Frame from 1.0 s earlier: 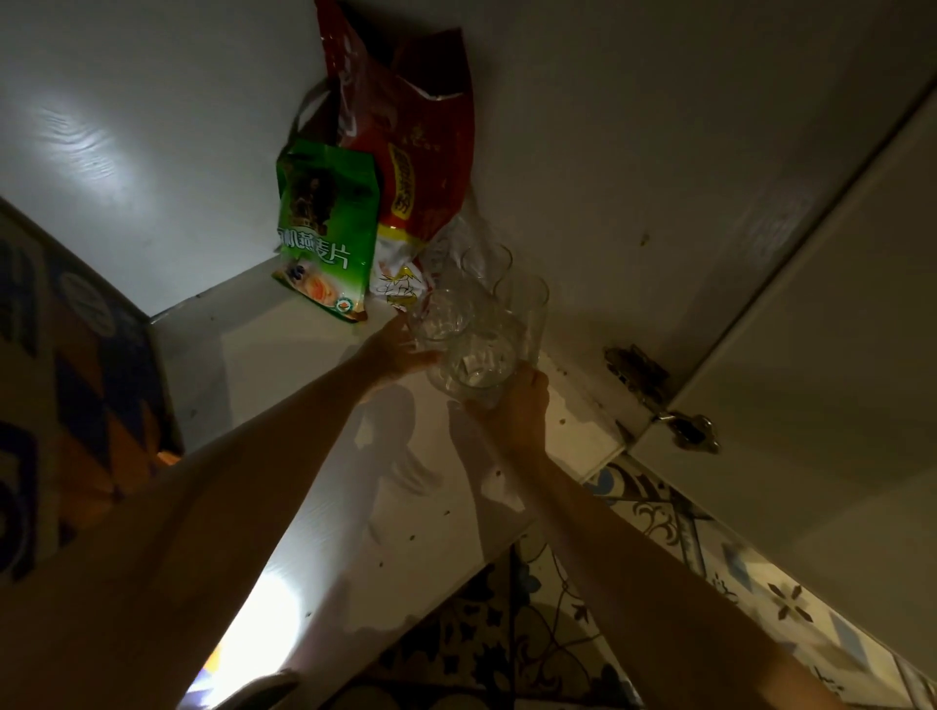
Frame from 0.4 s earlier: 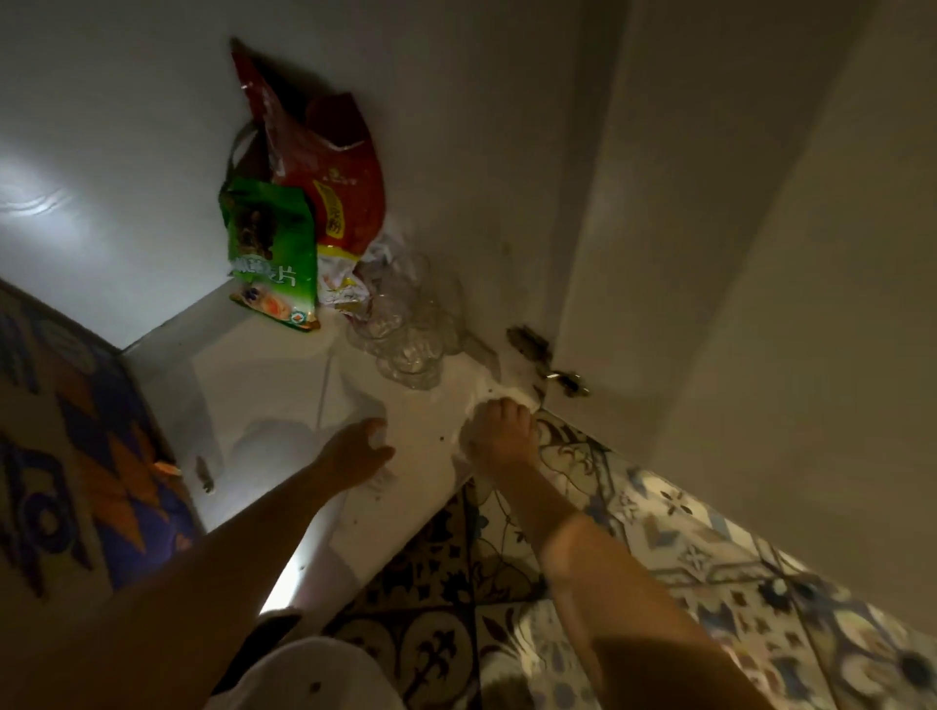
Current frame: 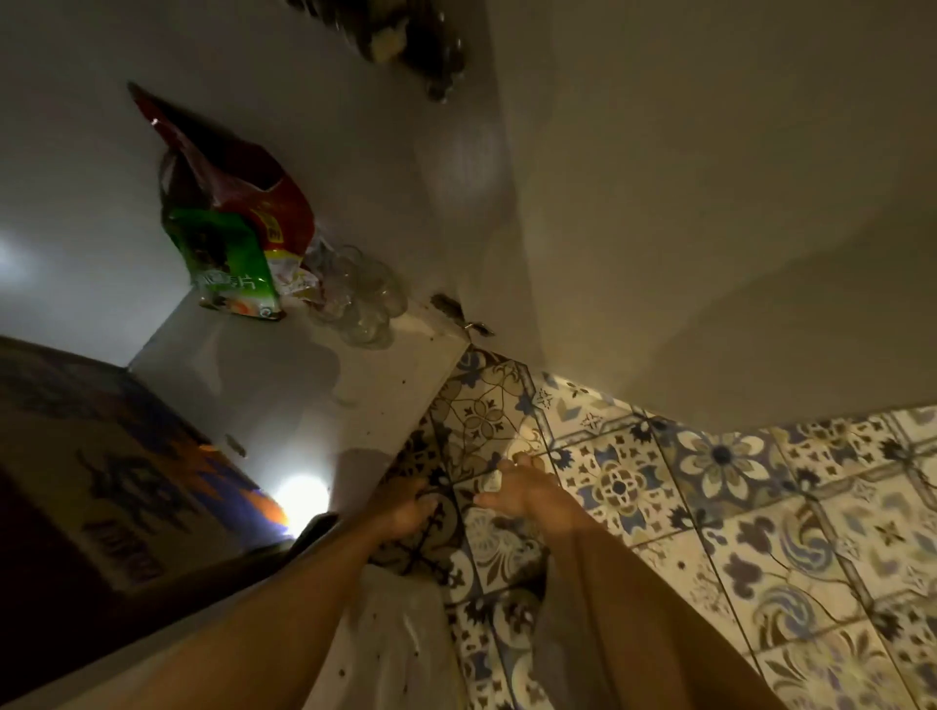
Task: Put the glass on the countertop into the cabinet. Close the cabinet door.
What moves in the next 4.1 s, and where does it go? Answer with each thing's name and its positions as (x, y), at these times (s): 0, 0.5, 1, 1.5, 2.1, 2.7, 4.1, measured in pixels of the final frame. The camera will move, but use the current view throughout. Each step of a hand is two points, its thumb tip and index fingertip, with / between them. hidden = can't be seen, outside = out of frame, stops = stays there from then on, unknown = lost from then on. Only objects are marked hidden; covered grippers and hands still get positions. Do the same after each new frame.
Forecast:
white cabinet door: (717, 220) (717, 220) (717, 220) (677, 279) (646, 302) (624, 446) (343, 417)
left hand: (434, 499)/(428, 495) (470, 590)/(447, 586) unknown
right hand: (474, 497)/(501, 458) (555, 590)/(598, 539) (826, 121)/(776, 173) outside outside (656, 15)/(623, 177) outside

